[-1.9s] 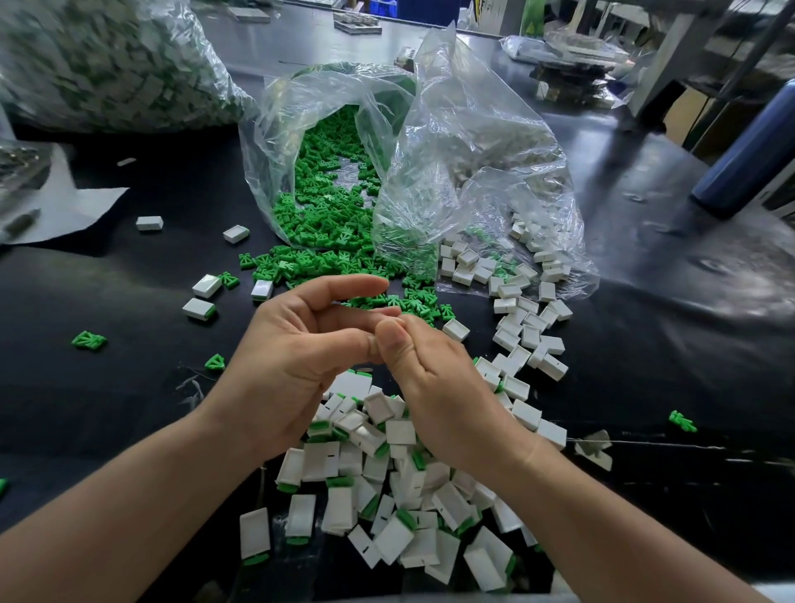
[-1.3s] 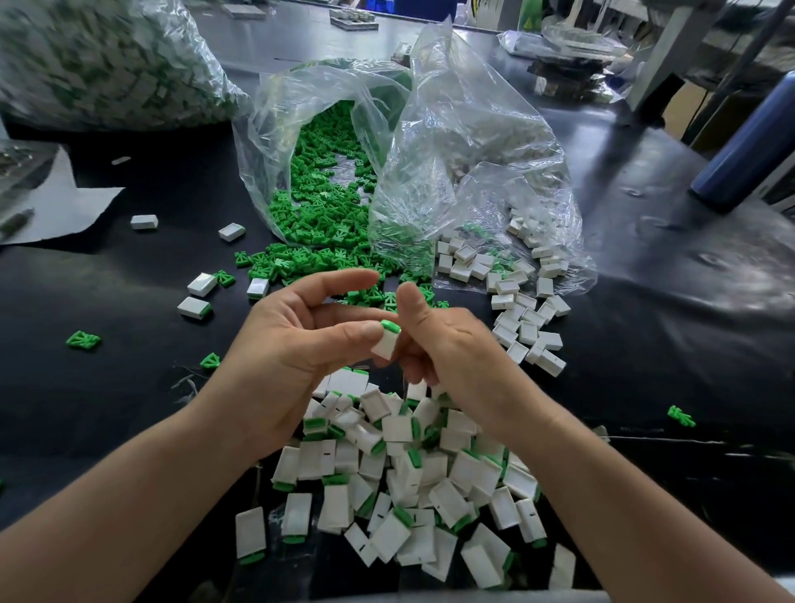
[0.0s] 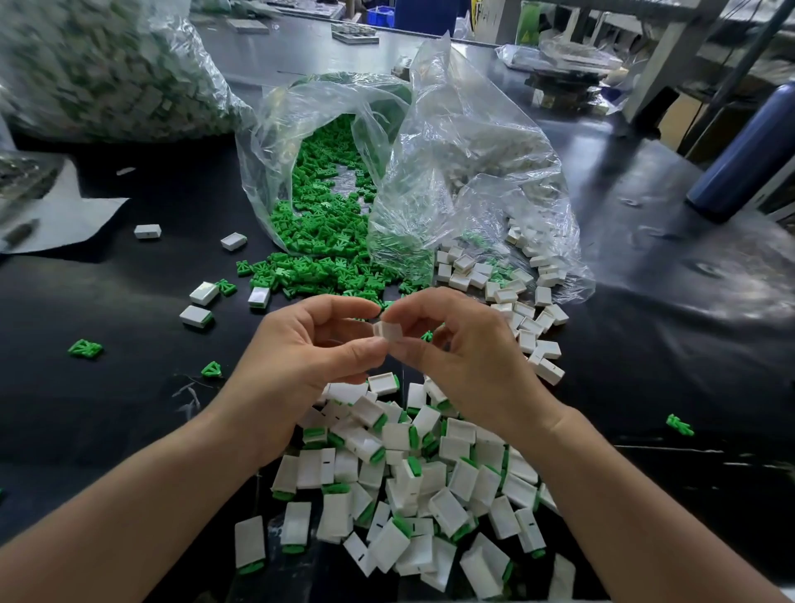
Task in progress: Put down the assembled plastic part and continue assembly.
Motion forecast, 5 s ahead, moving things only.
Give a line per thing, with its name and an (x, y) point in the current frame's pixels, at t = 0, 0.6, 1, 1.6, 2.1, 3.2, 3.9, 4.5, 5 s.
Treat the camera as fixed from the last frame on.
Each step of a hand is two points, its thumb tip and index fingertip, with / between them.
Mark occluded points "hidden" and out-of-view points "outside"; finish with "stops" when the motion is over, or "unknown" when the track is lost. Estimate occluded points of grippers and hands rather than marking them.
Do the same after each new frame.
white plastic housing: (388, 331) (367, 329) (367, 335) (376, 338) (377, 337) (377, 338) (378, 360) (382, 339) (386, 343)
green plastic clip: (440, 318) (440, 318) (429, 320) (411, 322) (395, 324) (387, 330) (392, 332) stops
left hand: (390, 353)/(389, 313) (374, 340)/(379, 320) (376, 347)/(385, 327) (387, 356)/(389, 336) (385, 350)/(387, 329) (387, 350)/(382, 314) (396, 377)/(397, 307) (388, 353)/(389, 290) (409, 358)/(399, 292)
right hand: (382, 340)/(378, 322) (465, 302)/(451, 294) (439, 307)/(436, 305) (406, 295)/(444, 352) (399, 318)/(393, 311) (385, 320)/(391, 353) (381, 349)/(400, 364) (403, 297)/(366, 371) (379, 305)/(364, 362)

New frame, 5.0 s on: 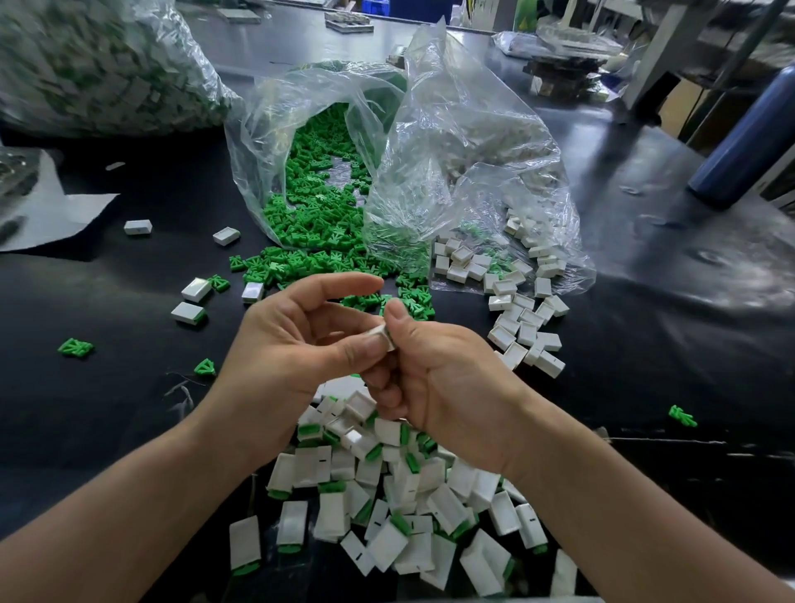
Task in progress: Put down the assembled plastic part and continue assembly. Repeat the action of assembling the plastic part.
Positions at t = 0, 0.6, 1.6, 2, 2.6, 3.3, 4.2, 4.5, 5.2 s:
white plastic housing: (381, 337) (379, 338) hidden hidden hidden (383, 342) (363, 437) stops
white plastic housing: (499, 302) (499, 302) (499, 302) (499, 302) (499, 302) (499, 302) (497, 293) (483, 292) (431, 313)
left hand: (405, 352)/(395, 285) (376, 340)/(387, 287) (382, 348)/(390, 288) (381, 349)/(391, 288) (381, 351)/(398, 290) (385, 337)/(387, 288) (365, 310)/(388, 307) (374, 316)/(393, 310) (382, 320)/(403, 316)
right hand: (374, 298)/(360, 357) (375, 311)/(370, 363) (365, 301)/(377, 361) (361, 309)/(377, 358) (363, 309)/(351, 342) (410, 274)/(390, 362) (496, 289)/(485, 284) (483, 291)/(474, 271) (439, 307)/(406, 283)

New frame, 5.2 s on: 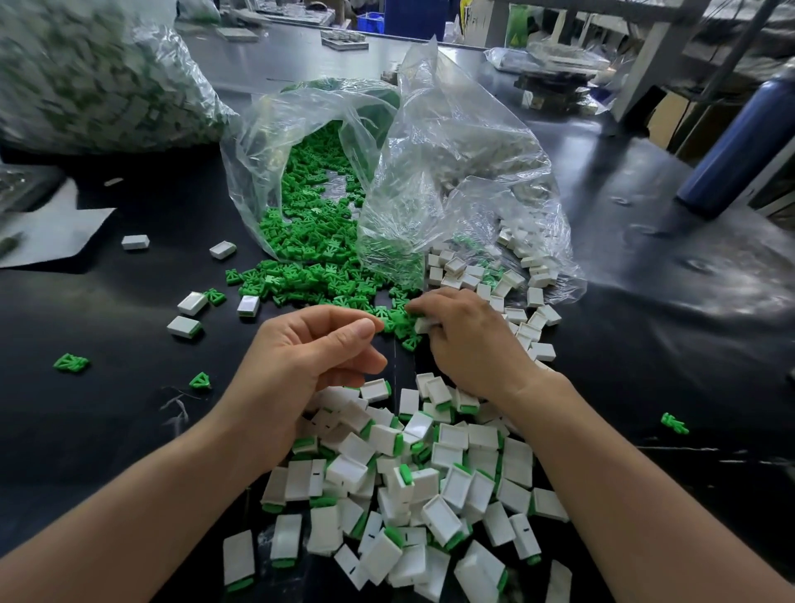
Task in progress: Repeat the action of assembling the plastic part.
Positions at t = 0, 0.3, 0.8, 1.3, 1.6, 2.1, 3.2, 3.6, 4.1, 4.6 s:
white plastic housing: (425, 324) (420, 326) (419, 312) (373, 335) (364, 337) (367, 339) (373, 347) (368, 346) (364, 340) (368, 355)
green plastic clip: hidden hidden hidden (401, 331) (405, 316) (405, 315) (384, 340) (386, 340) (379, 338) (379, 350)
left hand: (373, 333)/(395, 328) (372, 333)/(390, 329) (375, 340)/(383, 314) (378, 350)/(374, 338) (370, 345)/(373, 333) (380, 354)/(383, 335) (385, 357)/(390, 345) (382, 356)/(384, 347) (377, 352)/(383, 340) (384, 368)/(385, 359)
right hand: (433, 318)/(400, 294) (428, 320)/(398, 281) (409, 309)/(410, 297) (385, 340)/(382, 317) (395, 318)/(381, 310) (395, 323)/(388, 300) (374, 329)/(384, 331) (379, 345)/(383, 333) (378, 339)/(373, 345) (376, 346)/(394, 371)

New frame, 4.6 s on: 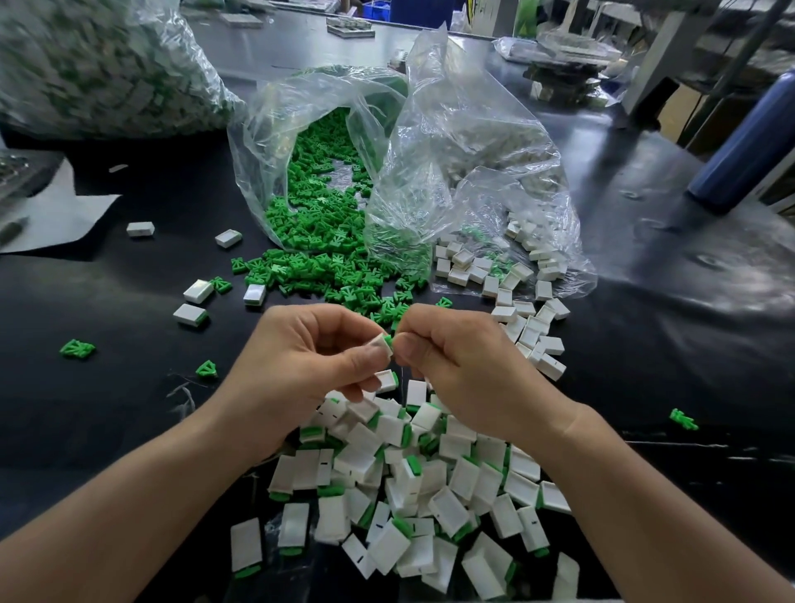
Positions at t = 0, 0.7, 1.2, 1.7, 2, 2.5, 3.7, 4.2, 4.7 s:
green plastic clip: (389, 341) (385, 360) (392, 352) (399, 343) (398, 344) (397, 331) (387, 338) hidden hidden
left hand: (394, 358)/(394, 349) (393, 378)/(392, 304) (394, 378)/(395, 305) (393, 368)/(402, 299) (401, 364)/(407, 295) (394, 350)/(396, 281) (381, 345)/(396, 287) (386, 348)/(394, 286) (381, 349)/(389, 285)
right hand: (386, 336)/(404, 362) (380, 350)/(400, 366) (378, 345)/(407, 374) (395, 296)/(360, 370) (384, 295)/(376, 368) (392, 281)/(331, 345) (386, 305)/(372, 373) (370, 308)/(359, 343) (363, 313)/(343, 333)

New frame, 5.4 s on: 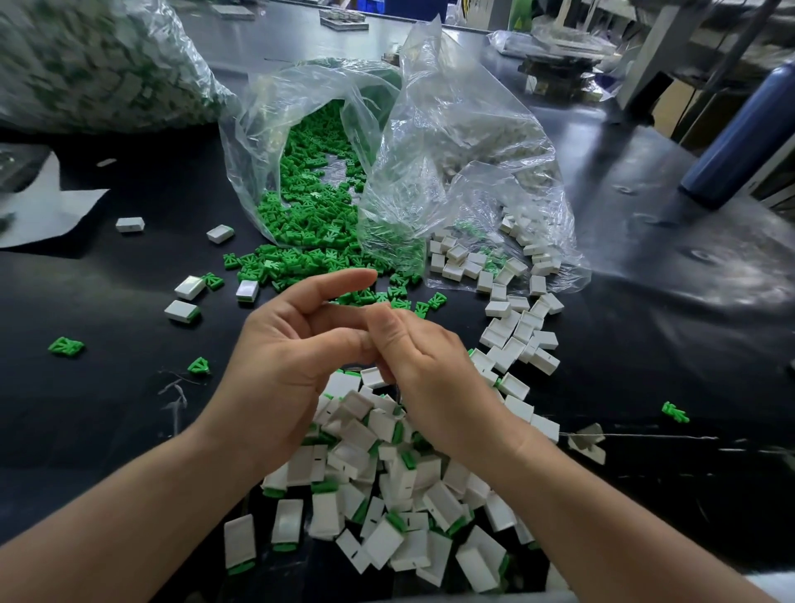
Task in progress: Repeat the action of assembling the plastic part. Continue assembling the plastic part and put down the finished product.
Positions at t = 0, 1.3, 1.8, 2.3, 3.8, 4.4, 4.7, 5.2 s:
white plastic housing: (497, 308) (471, 283) (382, 331) (377, 332) (379, 334) (372, 334) (372, 330) (374, 342)
green plastic clip: (436, 300) (436, 300) (437, 301) (437, 302) (393, 313) (384, 330) (384, 326) (384, 339)
left hand: (374, 343)/(381, 281) (376, 330)/(384, 296) (390, 341)/(382, 296) (381, 351)/(379, 295) (392, 358)/(388, 303) (386, 346)/(382, 297) (386, 344)/(382, 299) (384, 356)/(380, 292)
right hand: (363, 298)/(338, 343) (462, 279)/(465, 270) (366, 340)/(369, 311) (441, 302)/(427, 272) (386, 315)/(380, 305) (379, 331)/(368, 324) (382, 319)/(384, 334) (379, 330)/(401, 359)

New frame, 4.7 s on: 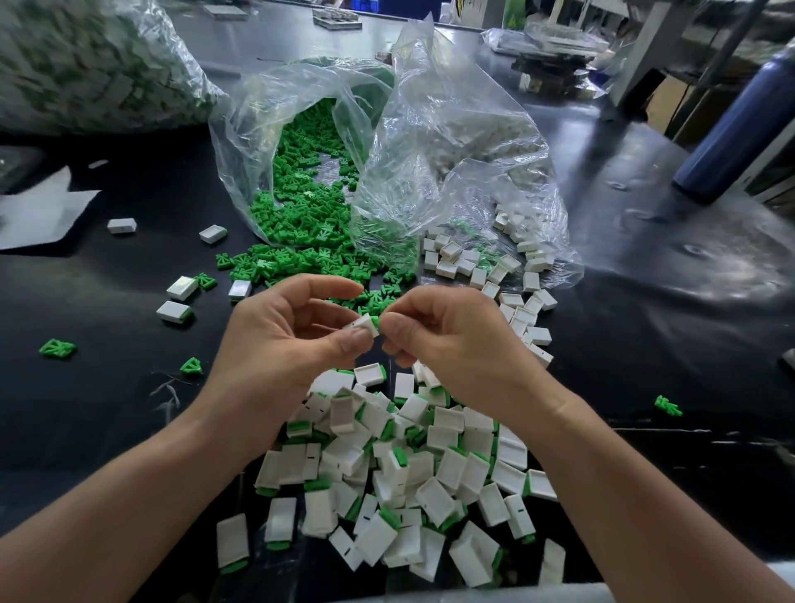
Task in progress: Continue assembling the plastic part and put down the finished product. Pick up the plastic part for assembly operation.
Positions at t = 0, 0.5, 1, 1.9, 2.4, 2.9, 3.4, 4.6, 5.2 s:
white plastic housing: (363, 327) (365, 339) (364, 363) (371, 320) (367, 337) (369, 337) hidden (378, 361) hidden
green plastic clip: (375, 323) (375, 335) (377, 328) (381, 314) (365, 323) hidden hidden (389, 346) hidden
left hand: (377, 341)/(374, 296) (376, 353)/(372, 289) (382, 384)/(391, 298) (382, 341)/(380, 276) (363, 335)/(377, 281) (369, 336)/(375, 279) (371, 338)/(384, 288) (408, 355)/(396, 294) (358, 309)/(383, 296)
right hand: (375, 317)/(376, 332) (372, 328)/(394, 356) (366, 356)/(392, 371) (384, 280)/(350, 360) (363, 290)/(345, 358) (361, 291)/(357, 362) (355, 298)/(332, 320) (386, 281)/(398, 348) (487, 306)/(477, 302)

